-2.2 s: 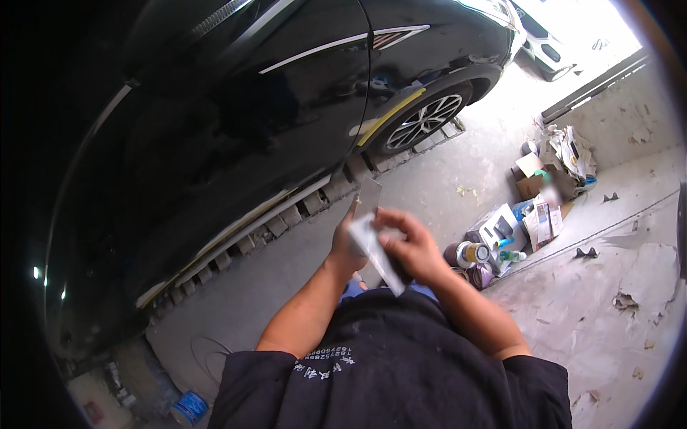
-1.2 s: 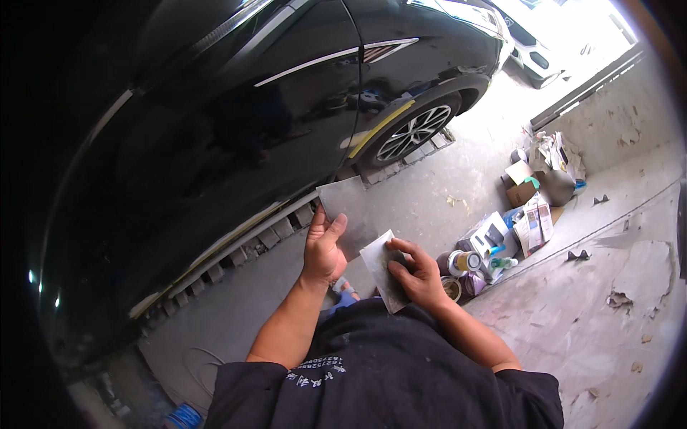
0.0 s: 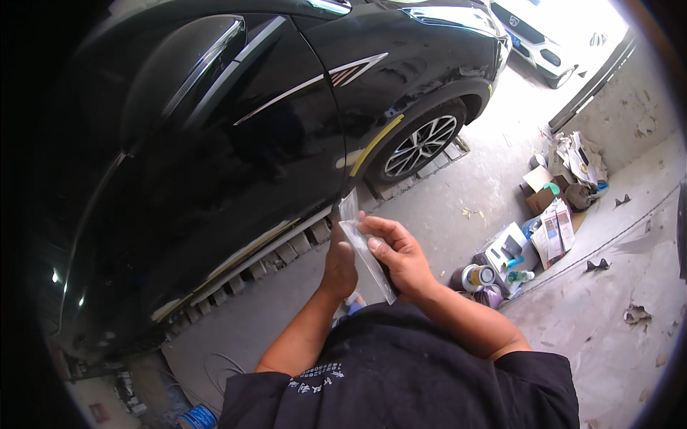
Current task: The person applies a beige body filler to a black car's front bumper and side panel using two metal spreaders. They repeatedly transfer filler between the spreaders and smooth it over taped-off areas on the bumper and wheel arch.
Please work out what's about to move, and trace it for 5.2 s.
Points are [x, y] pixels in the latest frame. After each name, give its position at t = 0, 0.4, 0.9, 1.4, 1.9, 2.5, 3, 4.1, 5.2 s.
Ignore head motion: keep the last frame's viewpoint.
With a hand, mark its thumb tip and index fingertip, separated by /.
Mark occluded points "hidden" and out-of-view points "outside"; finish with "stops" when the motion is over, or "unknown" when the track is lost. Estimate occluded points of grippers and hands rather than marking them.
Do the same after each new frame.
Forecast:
dark metal spreader: [349, 214] [358, 215] [357, 237] [352, 254] [348, 233] [352, 204] [351, 215] [336, 210] [337, 193]
shiny metal spreader with dark grip: [368, 262] [373, 264] [389, 224] [418, 233] [418, 229] [387, 272] [381, 285] [379, 285] [370, 277]
left hand: [341, 242]/[350, 210] [354, 233]/[354, 209] [349, 232]/[362, 215] [340, 237]/[368, 236] [332, 223]/[350, 207] [362, 245]/[346, 196] [358, 249]/[349, 204] [331, 239]/[325, 203] [338, 260]/[334, 190]
right hand: [370, 242]/[365, 223] [377, 236]/[373, 215] [400, 218]/[397, 200] [418, 221]/[409, 203] [419, 219]/[413, 197] [382, 249]/[372, 233] [377, 257]/[368, 241] [378, 255]/[370, 244] [365, 248]/[354, 230]

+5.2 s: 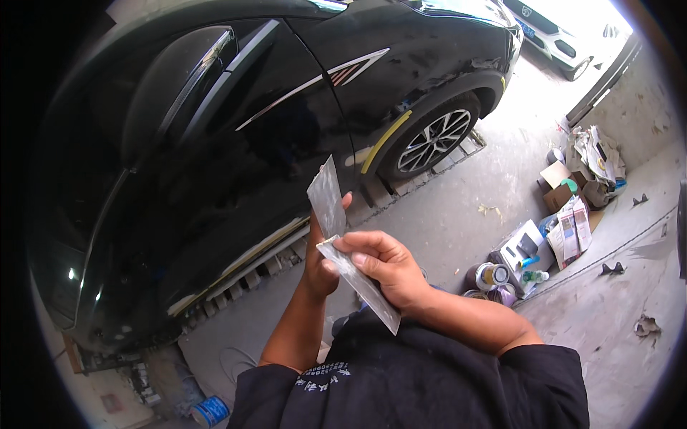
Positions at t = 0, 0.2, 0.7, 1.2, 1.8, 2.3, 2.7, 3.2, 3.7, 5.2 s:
dark metal spreader: [327, 201] [332, 199] [340, 211] [331, 253] [339, 269] [349, 275] [351, 271] [324, 259] [328, 252] [340, 270]
shiny metal spreader with dark grip: [361, 284] [358, 262] [364, 259] [383, 246] [414, 260] [392, 227] [372, 226] [394, 246] [375, 262] [363, 233]
left hand: [323, 268]/[329, 196] [320, 257]/[340, 204] [336, 257]/[337, 208] [319, 252]/[340, 231] [326, 263]/[339, 246] [342, 272]/[354, 259] [343, 266]/[355, 255] [316, 254]/[316, 235] [335, 252]/[306, 229] [314, 258]/[348, 249]
right hand: [356, 255]/[345, 237] [359, 237]/[349, 221] [366, 235]/[356, 224] [391, 228]/[382, 226] [409, 247]/[395, 227] [400, 230]/[387, 200] [374, 250]/[369, 224] [398, 246]/[393, 226] [389, 264]/[381, 235] [379, 248]/[357, 229]

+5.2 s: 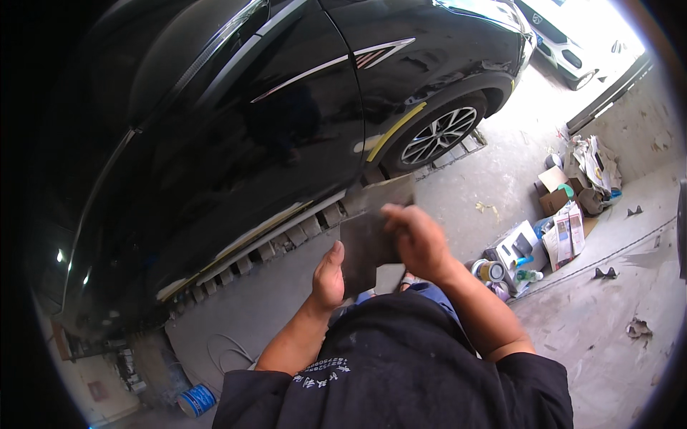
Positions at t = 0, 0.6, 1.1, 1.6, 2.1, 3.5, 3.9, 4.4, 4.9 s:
dark metal spreader: [360, 255] [357, 252] [354, 246] [352, 243] [367, 242] [392, 228] [437, 227] [463, 244] [467, 236]
shiny metal spreader with dark grip: [390, 218] [380, 266] [379, 236] [391, 228] [403, 227] [444, 271] [494, 244] [501, 252] [503, 249]
left hand: [333, 242]/[368, 234] [299, 226]/[363, 220] [296, 220]/[365, 219] [306, 217]/[361, 215] [364, 234]/[362, 221] [399, 226]/[397, 207] [444, 223]/[443, 214] [483, 219]/[478, 211] [491, 217]/[488, 220]
right hand: [404, 234]/[385, 213] [378, 266]/[356, 248] [381, 263]/[363, 246] [407, 245]/[382, 225] [419, 237]/[407, 204] [448, 264]/[459, 232] [501, 235]/[510, 215] [501, 250]/[508, 216] [503, 245]/[507, 209]

